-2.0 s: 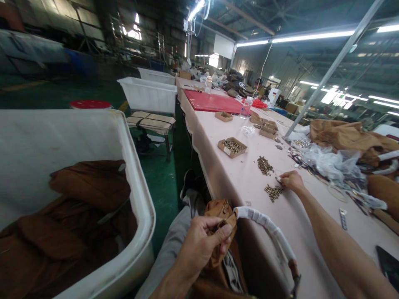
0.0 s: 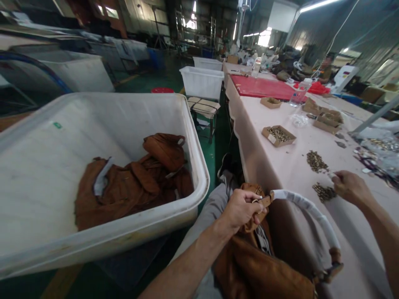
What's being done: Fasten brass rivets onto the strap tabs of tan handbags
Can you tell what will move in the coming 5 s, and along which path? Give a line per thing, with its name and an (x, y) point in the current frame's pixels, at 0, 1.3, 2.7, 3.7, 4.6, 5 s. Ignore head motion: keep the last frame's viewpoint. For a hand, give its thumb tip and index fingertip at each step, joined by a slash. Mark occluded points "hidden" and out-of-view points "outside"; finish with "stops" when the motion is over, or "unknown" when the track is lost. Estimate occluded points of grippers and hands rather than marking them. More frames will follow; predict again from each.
tan handbag with white-wrapped handle: (256, 257) (262, 256) (265, 269) (270, 280) (293, 298) (259, 257)
small brass rivet: (330, 175) (278, 203) (276, 210) hidden hidden hidden
left hand: (266, 208)/(267, 207) (275, 215)/(276, 211) (272, 222)/(280, 213) (274, 226)/(282, 226) (301, 215)/(288, 213) (308, 197)/(287, 188)
right hand: (332, 176)/(332, 180) (289, 211)/(281, 210) (281, 216)/(279, 221) (295, 214)/(289, 200) (310, 224)/(303, 208) (319, 209)/(308, 190)

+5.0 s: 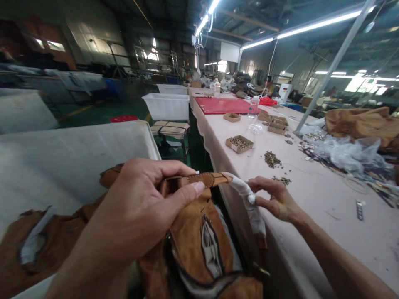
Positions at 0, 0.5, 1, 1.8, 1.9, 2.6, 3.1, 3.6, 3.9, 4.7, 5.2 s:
tan handbag with white-wrapped handle: (196, 253) (225, 241) (219, 220) (216, 267) (218, 267) (219, 270) (221, 269) (219, 270) (223, 282) outside outside
small brass rivet: hidden hidden (267, 170) (250, 209) (251, 209) (249, 210) (251, 210) hidden hidden hidden hidden
left hand: (210, 190)/(205, 188) (232, 203)/(230, 211) (234, 204)/(231, 198) (255, 220)/(252, 212) (255, 220)/(252, 212) (250, 220)/(247, 211) (250, 221)/(251, 217) (243, 236)/(244, 229) (243, 240)/(242, 233) (235, 224)/(232, 222) (241, 202)/(229, 189)
right hand: (254, 200)/(249, 187) (272, 188)/(277, 191) (296, 169)/(297, 164) (259, 212)/(253, 214) (260, 211)/(254, 214) (257, 212)/(252, 215) (258, 212)/(256, 213) (262, 230)/(249, 232) (262, 239)/(251, 238) (262, 218)/(255, 193) (266, 220)/(265, 219)

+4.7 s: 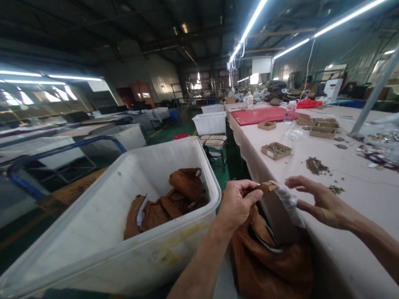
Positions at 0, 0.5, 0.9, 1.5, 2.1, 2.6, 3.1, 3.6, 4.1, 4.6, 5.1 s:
tan handbag with white-wrapped handle: (268, 257) (260, 244) (302, 237) (321, 238) (306, 249) (302, 257) (280, 259) (253, 263) (245, 249) (243, 231) (258, 210)
left hand: (267, 194)/(265, 195) (265, 166)/(260, 164) (251, 143)/(250, 142) (277, 134)/(264, 146) (264, 169)/(265, 156) (261, 162)/(263, 159) (238, 163)/(241, 162) (208, 179)/(213, 157) (268, 202)/(275, 203) (256, 204)/(254, 203) (266, 194)/(263, 202)
right hand: (295, 202)/(288, 183) (298, 203)/(299, 206) (388, 190)/(374, 188) outside outside/(388, 154) (388, 177)/(373, 160) (351, 188)/(344, 171) (308, 196)/(298, 193) (292, 214)/(287, 218) (279, 204)/(273, 212) (281, 194)/(275, 197)

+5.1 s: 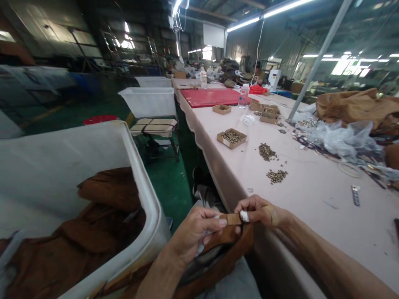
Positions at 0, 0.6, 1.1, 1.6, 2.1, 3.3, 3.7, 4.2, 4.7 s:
tan handbag with white-wrapped handle: (215, 253) (202, 245) (198, 244) (174, 282) (176, 279) (174, 292) outside outside outside
small brass rivet: hidden hidden (279, 167) (261, 185) (221, 224) (222, 228) hidden hidden hidden
left hand: (225, 223)/(222, 233) (212, 219)/(212, 228) (210, 218)/(214, 223) (214, 230)/(217, 224) (215, 230)/(219, 222) (218, 237)/(221, 226) (215, 245)/(216, 236) (215, 252)/(217, 239) (214, 252)/(215, 240)
right hand: (244, 217)/(236, 219) (278, 161)/(281, 162) (277, 165)/(283, 167) unknown

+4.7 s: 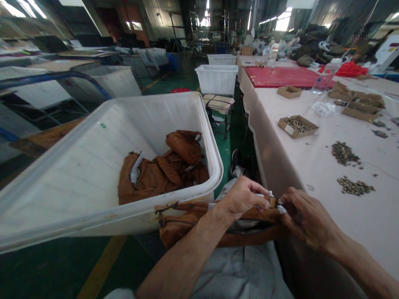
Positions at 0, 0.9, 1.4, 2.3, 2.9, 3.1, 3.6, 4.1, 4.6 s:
tan handbag with white-wrapped handle: (228, 228) (227, 228) (228, 230) (225, 234) (224, 238) (224, 239) (235, 234) (255, 217) (248, 209)
left hand: (274, 208)/(272, 201) (270, 209)/(274, 200) (269, 210)/(275, 202) (266, 212)/(271, 206) (273, 210)/(274, 208) (269, 214)/(270, 208) (277, 205)/(276, 196) (286, 188)/(284, 191) (294, 192)/(293, 193)
right hand: (285, 213)/(283, 210) (282, 213)/(282, 214) (282, 209)/(283, 215) (278, 212)/(278, 215) (281, 213)/(281, 214) (282, 216)/(282, 213) (294, 209)/(288, 207) (356, 179)/(357, 185) (361, 188)/(353, 187)

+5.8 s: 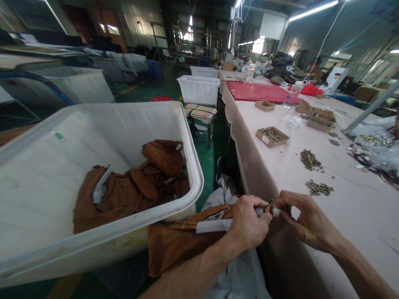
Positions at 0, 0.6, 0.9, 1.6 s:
tan handbag with white-wrapped handle: (196, 239) (200, 241) (201, 242) (220, 249)
left hand: (270, 217)/(272, 213) (270, 226)/(275, 222) (268, 235)/(271, 219) (234, 217)/(244, 212)
right hand: (281, 212)/(278, 216) (282, 220)/(278, 215) (279, 228)/(276, 226) (288, 228)/(280, 229)

